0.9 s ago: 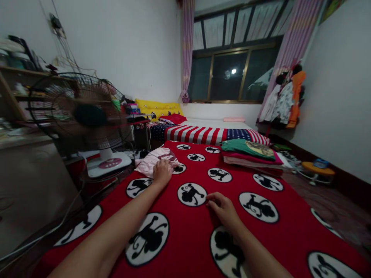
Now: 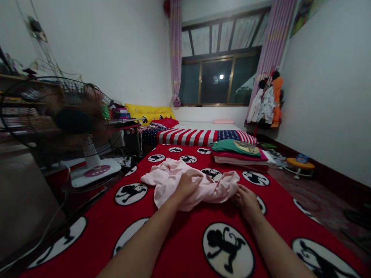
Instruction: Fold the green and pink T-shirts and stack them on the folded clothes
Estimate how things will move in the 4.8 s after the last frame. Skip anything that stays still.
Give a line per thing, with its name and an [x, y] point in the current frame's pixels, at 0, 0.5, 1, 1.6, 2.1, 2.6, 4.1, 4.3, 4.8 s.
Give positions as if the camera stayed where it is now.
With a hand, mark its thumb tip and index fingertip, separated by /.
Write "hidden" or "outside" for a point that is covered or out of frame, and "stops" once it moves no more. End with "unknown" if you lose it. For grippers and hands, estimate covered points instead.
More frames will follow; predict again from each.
light pink T-shirt: [187, 185] [189, 186] [186, 183] [187, 181] [187, 190] [210, 179] [216, 187] [211, 188] [205, 176]
left hand: [201, 180]/[204, 178] [182, 201]/[188, 188] [179, 168]/[180, 171] [188, 174]/[184, 173] [200, 187]/[198, 187] [160, 160]/[163, 163] [184, 181]/[184, 174] [172, 161]/[172, 158] [185, 159]/[183, 155]
right hand: [231, 186]/[233, 185] [232, 185]/[235, 182] [222, 191]/[223, 193] [218, 190]/[217, 182] [209, 190]/[211, 191] [304, 182]/[314, 185] [262, 178]/[263, 182] unknown

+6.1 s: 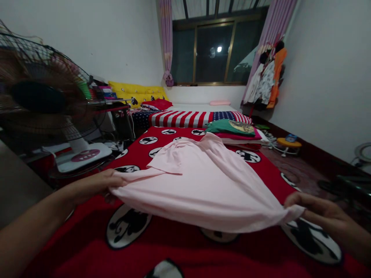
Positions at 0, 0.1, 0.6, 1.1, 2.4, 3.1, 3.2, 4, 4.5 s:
light pink T-shirt: [202, 184] [202, 192] [202, 209] [206, 207] [194, 191] [201, 185] [200, 186] [200, 174] [205, 183]
left hand: [128, 184]/[128, 190] [122, 199]/[120, 204] [160, 182]/[164, 181] [178, 193]/[181, 177] [211, 165]/[208, 157] [180, 143]/[180, 141] [175, 145]/[173, 142] unknown
right hand: [294, 204]/[289, 209] [297, 213]/[289, 221] [264, 197]/[255, 194] [241, 167]/[242, 163] [221, 155]/[223, 157] [226, 148]/[228, 145] unknown

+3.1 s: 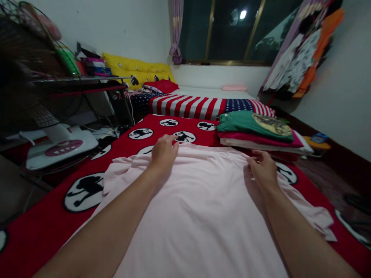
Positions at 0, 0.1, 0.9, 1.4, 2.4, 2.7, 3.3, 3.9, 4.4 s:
light pink T-shirt: [203, 212] [201, 210] [204, 199] [209, 208] [205, 220] [202, 225] [186, 237] [189, 236] [205, 221]
left hand: [179, 145]/[179, 141] [173, 145]/[171, 141] unknown

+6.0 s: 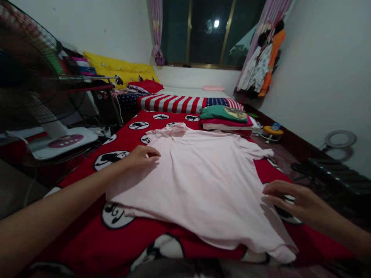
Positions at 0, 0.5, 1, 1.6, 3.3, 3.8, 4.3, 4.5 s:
light pink T-shirt: [200, 181] [201, 181] [204, 176] [203, 171] hidden [204, 181] [198, 171] [196, 169]
left hand: [158, 159]/[160, 158] [126, 206]/[128, 199] [135, 174]/[132, 179] [118, 168]/[120, 167] unknown

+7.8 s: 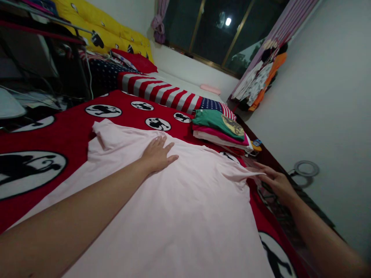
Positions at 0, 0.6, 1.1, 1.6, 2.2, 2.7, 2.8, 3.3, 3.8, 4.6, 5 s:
light pink T-shirt: [174, 205] [173, 205] [172, 203] [171, 197] [168, 197] [156, 212] [152, 213] [157, 204] [159, 210] [163, 220] [163, 216]
right hand: [255, 174]/[255, 176] [259, 174]/[257, 171] [233, 162]/[234, 165] [210, 147]/[211, 149] [175, 170]/[180, 155] [173, 173]/[180, 157] [174, 173]/[180, 158] [174, 172]/[180, 158] [175, 173]/[180, 158] [175, 170]/[178, 162] [162, 153]/[167, 154]

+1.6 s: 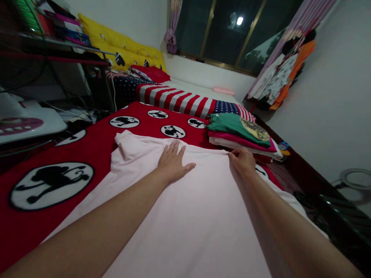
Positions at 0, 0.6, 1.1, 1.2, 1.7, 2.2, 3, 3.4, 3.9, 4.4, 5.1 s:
light pink T-shirt: [188, 208] [186, 210] [174, 227] [170, 227] [175, 216] [177, 223] [181, 236] [181, 232] [187, 255] [207, 229] [207, 212]
left hand: [196, 163]/[186, 146] [190, 157]/[185, 147] [143, 155]/[150, 151] [120, 152]/[128, 146] [134, 148]/[129, 147] unknown
right hand: [229, 154]/[230, 156] [193, 181]/[197, 164] [191, 184]/[197, 166] [192, 184]/[197, 167] [192, 183]/[197, 167] [192, 184]/[197, 167] [193, 181]/[195, 171] [179, 163]/[183, 162] [201, 139]/[200, 140] [214, 166]/[216, 160] [226, 169]/[220, 159]

